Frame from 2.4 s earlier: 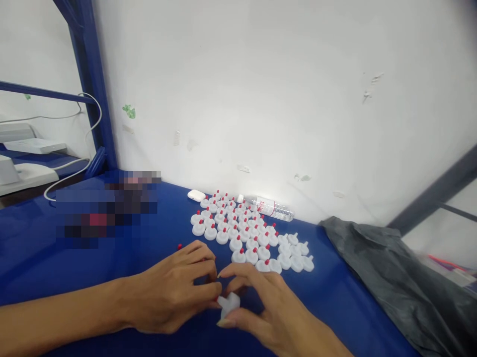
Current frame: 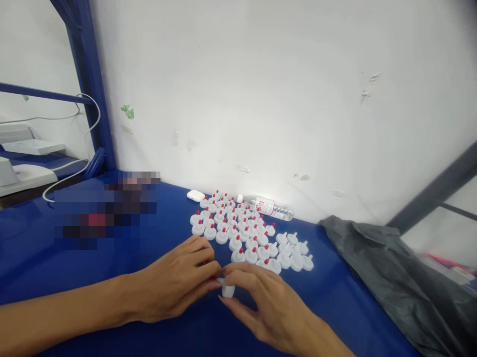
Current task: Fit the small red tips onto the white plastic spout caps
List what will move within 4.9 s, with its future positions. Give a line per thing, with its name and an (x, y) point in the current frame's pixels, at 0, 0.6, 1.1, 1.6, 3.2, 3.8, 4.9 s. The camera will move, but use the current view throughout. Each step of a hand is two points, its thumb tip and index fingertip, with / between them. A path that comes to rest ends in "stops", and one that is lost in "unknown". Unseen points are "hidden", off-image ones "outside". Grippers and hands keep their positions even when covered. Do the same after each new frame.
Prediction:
white plastic spout cap: (227, 288) (286, 227) (291, 239) hidden hidden hidden hidden
left hand: (212, 279)/(214, 286) (207, 253)/(203, 264) (208, 271)/(221, 275) (209, 270)/(223, 267) (196, 249)/(192, 270) (207, 259)/(221, 265) (208, 271)/(216, 275)
right hand: (227, 301)/(222, 284) (284, 230)/(280, 215) (275, 231)/(273, 236) (277, 230)/(267, 229) (268, 247)/(258, 248) (276, 237)/(269, 226) (260, 269)/(261, 267)

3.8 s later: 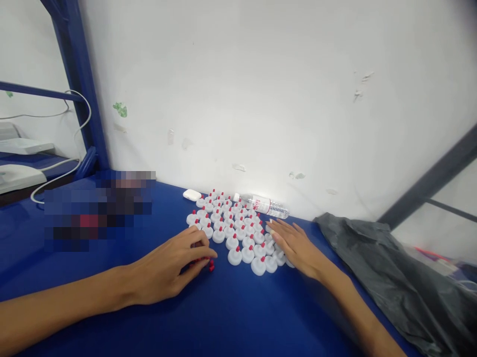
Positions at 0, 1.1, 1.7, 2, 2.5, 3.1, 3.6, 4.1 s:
white plastic spout cap: (258, 266) (258, 267) (239, 289) (228, 292) (225, 317) (240, 282) (248, 287) (248, 287)
white plastic spout cap: hidden hidden (259, 251) (259, 251) (259, 251) (259, 251) (259, 252) (261, 240)
small red tip: (262, 259) (264, 260) (244, 282) (233, 297) (213, 311) hidden hidden hidden
left hand: (203, 259)/(217, 264) (205, 270)/(213, 274) (207, 273)/(218, 273) (211, 289)/(212, 287) (217, 320)/(208, 310) (196, 249)/(195, 267) (204, 264)/(214, 267) (205, 260)/(215, 264)
right hand: (272, 235)/(265, 225) (257, 267)/(258, 265) (229, 313)/(228, 277) (218, 313)/(220, 283) outside/(227, 314) (228, 296)/(232, 280) (254, 255)/(255, 260) (266, 241)/(264, 240)

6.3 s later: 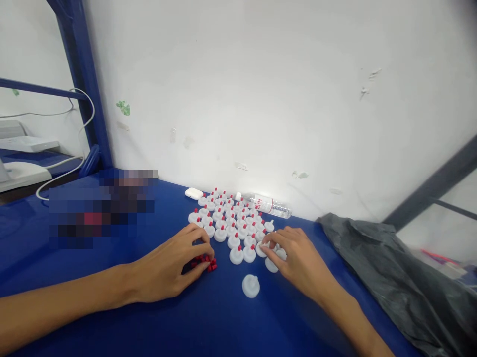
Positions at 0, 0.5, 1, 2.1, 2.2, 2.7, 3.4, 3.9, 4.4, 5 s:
white plastic spout cap: (249, 255) (249, 255) (249, 255) (249, 255) (249, 255) (249, 255) (252, 257) (229, 282) (230, 267) (248, 256)
small red tip: (253, 247) (253, 247) (253, 247) (253, 247) (253, 247) (253, 247) (230, 265) (214, 278) hidden hidden
left hand: (206, 261)/(213, 267) (205, 259)/(215, 264) (207, 258)/(216, 263) (203, 238)/(194, 255) (205, 245)/(201, 258) (205, 255)/(211, 260) (210, 260)/(214, 267) (214, 281)/(219, 277) (202, 257)/(195, 283) (205, 254)/(209, 262)
right hand: (263, 247)/(263, 248) (259, 249)/(254, 239) (256, 254)/(251, 245) (270, 239)/(258, 236) (268, 239)/(256, 234) (263, 245)/(252, 241) (249, 268)/(244, 252) (226, 304)/(229, 282) (243, 280)/(232, 272) (254, 258)/(241, 255)

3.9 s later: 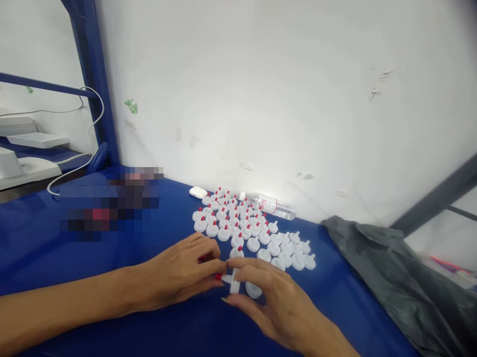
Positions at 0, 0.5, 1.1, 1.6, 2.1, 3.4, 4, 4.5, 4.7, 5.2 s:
white plastic spout cap: (234, 281) (235, 266) (252, 256) stops
white plastic spout cap: (236, 254) (236, 254) (236, 254) (234, 255) (240, 262) (234, 267) stops
white plastic spout cap: (198, 216) (198, 216) (198, 216) (198, 216) (198, 216) (198, 216) (198, 216) (199, 211) (211, 224) (217, 246)
small red tip: (239, 249) (239, 249) (239, 249) (237, 248) (232, 257) hidden hidden hidden hidden hidden
left hand: (218, 279)/(223, 276) (207, 255)/(200, 280) (209, 252)/(212, 260) (209, 256)/(214, 260) (214, 263)/(224, 256) (210, 261)/(215, 264) (194, 216)/(203, 210) (195, 209)/(193, 213) (203, 221)/(202, 226) (208, 242)/(212, 250)
right hand: (231, 303)/(234, 281) (248, 280)/(237, 272) (258, 258)/(245, 255) (248, 270)/(236, 256) (237, 279)/(226, 271) (241, 275)/(230, 263) (262, 252)/(254, 256) (257, 258)/(246, 259) (243, 258)/(237, 235) (213, 255)/(209, 237)

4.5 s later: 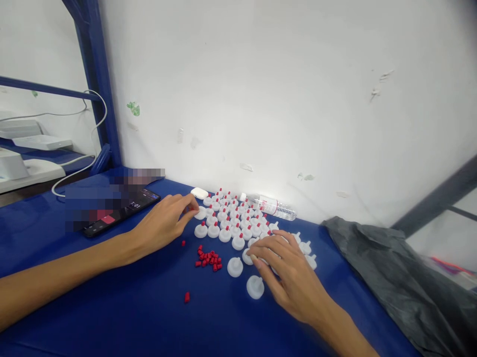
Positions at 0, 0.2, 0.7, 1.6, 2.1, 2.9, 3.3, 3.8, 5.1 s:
white plastic spout cap: (200, 212) (212, 225) (218, 246) (268, 224) (275, 226) hidden hidden hidden hidden
white plastic spout cap: hidden hidden hidden (279, 265) (279, 265) (266, 270) (261, 270) stops
white plastic spout cap: (200, 231) (200, 231) (200, 231) (200, 231) (200, 231) (200, 231) (201, 230) (201, 227) (286, 223)
left hand: (196, 209)/(194, 214) (204, 222)/(203, 227) (209, 243)/(213, 250) (209, 285)/(212, 292) (211, 276)/(215, 282) (211, 264)/(219, 271) (205, 233)/(214, 238) (206, 221)/(197, 229) (211, 240)/(215, 248)
right hand: (257, 259)/(247, 259) (243, 258)/(238, 235) (214, 255)/(210, 238) (267, 227)/(260, 222) (268, 223)/(266, 223) (268, 267)/(266, 271) (275, 227)/(271, 229) (275, 223)/(272, 229) (281, 221)/(280, 220)

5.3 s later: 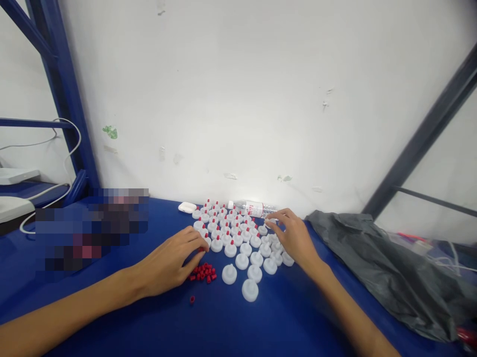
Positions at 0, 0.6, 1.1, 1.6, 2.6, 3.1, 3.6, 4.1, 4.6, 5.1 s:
white plastic spout cap: (271, 223) (266, 235) (265, 235) hidden hidden hidden hidden hidden hidden hidden
white plastic spout cap: hidden hidden hidden (256, 237) (222, 268) (262, 235) hidden hidden hidden hidden
white plastic spout cap: hidden hidden hidden hidden hidden (206, 243) (205, 243) (200, 250) (222, 263) (234, 250)
left hand: (202, 251)/(208, 256) (202, 254)/(209, 257) (201, 257)/(206, 263) (203, 251)/(205, 262) (211, 270)/(207, 286) (202, 246)/(202, 255) (200, 242)/(205, 245) (200, 242)/(203, 243) (211, 261)/(213, 262) (198, 251)/(187, 274)
right hand: (269, 221)/(265, 220) (268, 229)/(267, 232) (268, 230)/(266, 234) (259, 232)/(258, 234) (212, 277)/(215, 264) (259, 229)/(259, 230) (256, 229)/(255, 233) (248, 234)/(247, 241) (218, 270)/(211, 255) (237, 250)/(228, 253)

